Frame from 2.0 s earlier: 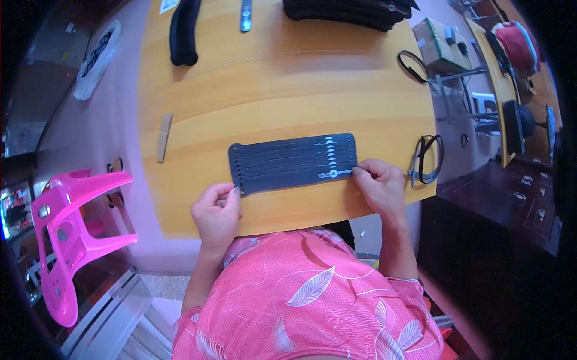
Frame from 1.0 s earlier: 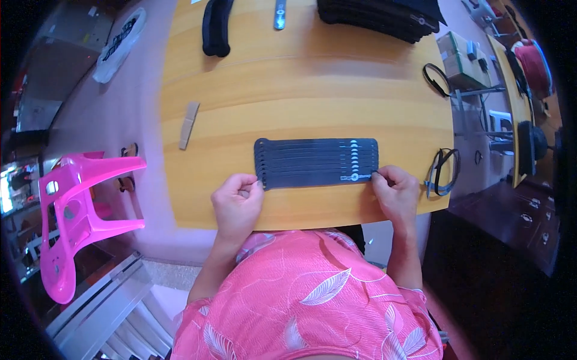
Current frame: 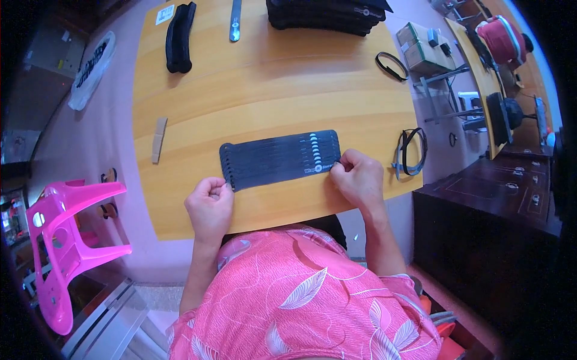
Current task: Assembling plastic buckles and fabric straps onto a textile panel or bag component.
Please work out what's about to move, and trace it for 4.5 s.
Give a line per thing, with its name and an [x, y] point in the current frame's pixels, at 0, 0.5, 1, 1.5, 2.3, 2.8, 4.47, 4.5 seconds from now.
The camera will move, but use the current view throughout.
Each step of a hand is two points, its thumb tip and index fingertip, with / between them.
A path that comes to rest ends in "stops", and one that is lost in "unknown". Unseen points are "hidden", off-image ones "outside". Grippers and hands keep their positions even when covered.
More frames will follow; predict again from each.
left hand: [225, 187]/[224, 185] [225, 186]/[216, 189] [285, 180]/[261, 137] [261, 174]/[248, 135] [237, 189]/[236, 177] [240, 187]/[240, 178] [242, 183]/[245, 162] [241, 183]/[245, 161]
right hand: [340, 166]/[343, 167] [344, 165]/[353, 164] [272, 160]/[271, 134] [300, 165]/[304, 128] [310, 161]/[311, 137] stops

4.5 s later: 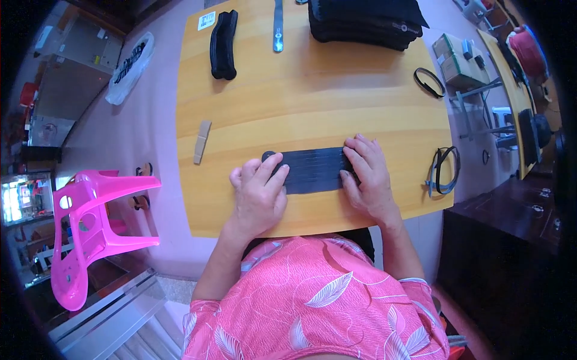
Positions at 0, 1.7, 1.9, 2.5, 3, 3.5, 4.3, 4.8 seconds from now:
black strap with white logo: [278, 23] [278, 23] [278, 23] [284, 19] [258, 52] [284, 47] [173, 52] [177, 168]
stack of black strap panels: [365, 22] [365, 22] [365, 22] [365, 22] [365, 22] [365, 20] [362, 18] [355, 28]
left hand: [280, 191]/[286, 171] [269, 165]/[261, 149] [261, 161]/[255, 149] [256, 161]/[252, 151] [277, 162]/[269, 140] [270, 85]/[260, 81] [171, 73]/[170, 83] [227, 193]/[223, 178]

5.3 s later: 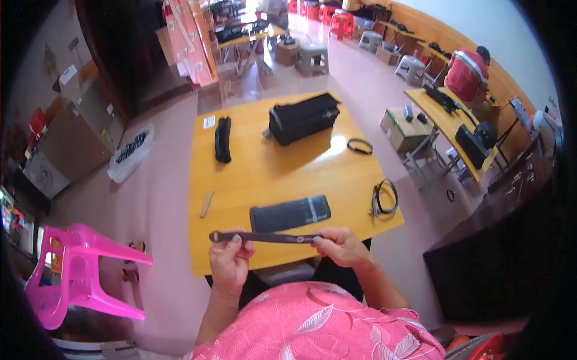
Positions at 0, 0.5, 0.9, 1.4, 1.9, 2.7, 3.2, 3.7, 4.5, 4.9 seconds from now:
black strap with white logo: [269, 238] [293, 238] [294, 228] stops
left hand: [238, 238]/[239, 231] [252, 248]/[253, 243] [258, 242]/[260, 242] [256, 238]/[255, 242] [256, 240]/[255, 244] [253, 241]/[252, 244] [253, 241]/[251, 244] [253, 241]/[251, 245] [253, 241]/[250, 244] [254, 240]/[244, 247]
right hand: [315, 242]/[312, 246] [336, 234]/[335, 236] [339, 224]/[340, 225] [335, 219]/[337, 223] [335, 221]/[337, 224] [333, 221]/[335, 222] [333, 221]/[335, 223] [332, 220]/[334, 222] [331, 219]/[333, 221] [334, 220]/[343, 221]

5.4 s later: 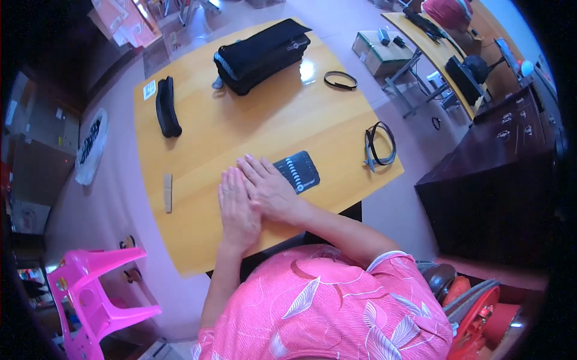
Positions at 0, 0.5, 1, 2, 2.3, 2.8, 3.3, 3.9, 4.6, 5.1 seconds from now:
left hand: [261, 202]/[239, 173] [277, 208]/[258, 182] [270, 199]/[256, 176] [264, 209]/[248, 183] [277, 223]/[259, 195] [336, 269]/[343, 266] [263, 259]/[273, 252] [223, 269]/[233, 258] [266, 205]/[246, 177] [265, 206]/[246, 176]
right hand: [249, 197]/[244, 170] [278, 189]/[282, 156] [267, 184]/[269, 154] [266, 186]/[270, 156] [278, 180]/[278, 143] [524, 247]/[545, 223] [521, 217]/[529, 207] [273, 197]/[271, 177] [252, 207]/[245, 179] [254, 206]/[245, 178]

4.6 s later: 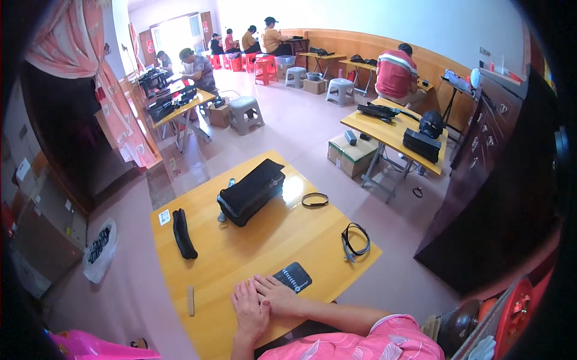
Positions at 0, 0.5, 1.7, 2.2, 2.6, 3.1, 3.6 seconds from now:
panel of overlapping black straps: [288, 280] [288, 280] [288, 280] [288, 280] [272, 290] [275, 293] [249, 298]
left hand: [270, 302]/[252, 285] [269, 303]/[252, 284] [274, 298]/[263, 284] [267, 302]/[251, 286] [257, 306]/[241, 290] [243, 295]/[241, 297] [214, 313]/[220, 304]
right hand: [260, 307]/[251, 287] [261, 306]/[251, 287] [271, 291]/[264, 275] [287, 286]/[275, 267] [296, 280]/[288, 263] [296, 271]/[295, 267] [255, 287]/[253, 281]

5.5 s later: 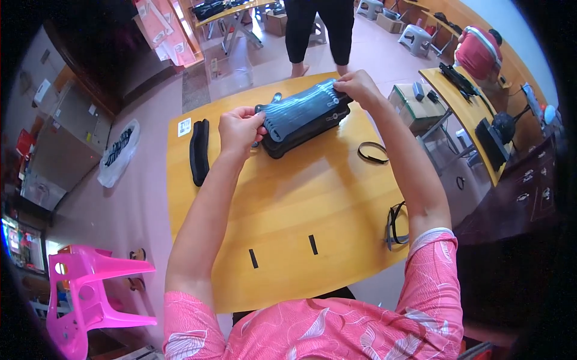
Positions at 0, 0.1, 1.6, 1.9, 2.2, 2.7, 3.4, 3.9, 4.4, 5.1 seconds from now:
panel of overlapping black straps: [300, 110] [301, 109] [294, 99] [291, 58] [295, 71] [303, 100] [291, 112] [298, 107] [294, 110] [292, 113]
left hand: [264, 115]/[262, 113] [265, 115]/[263, 114] [319, 134]/[318, 108] [318, 139]/[321, 116] [289, 120]/[286, 98] [257, 119]/[264, 123] [261, 132]/[263, 141] [286, 138]/[279, 104] [280, 140]/[277, 103] [284, 139]/[270, 101]
right hand: [334, 85]/[336, 87] [334, 85]/[336, 86] [328, 68]/[329, 70] [345, 35]/[345, 26] [358, 31]/[352, 25] [353, 81]/[348, 74] [333, 96]/[330, 96] [329, 95]/[334, 92] [330, 125]/[305, 84] [332, 126]/[303, 92]

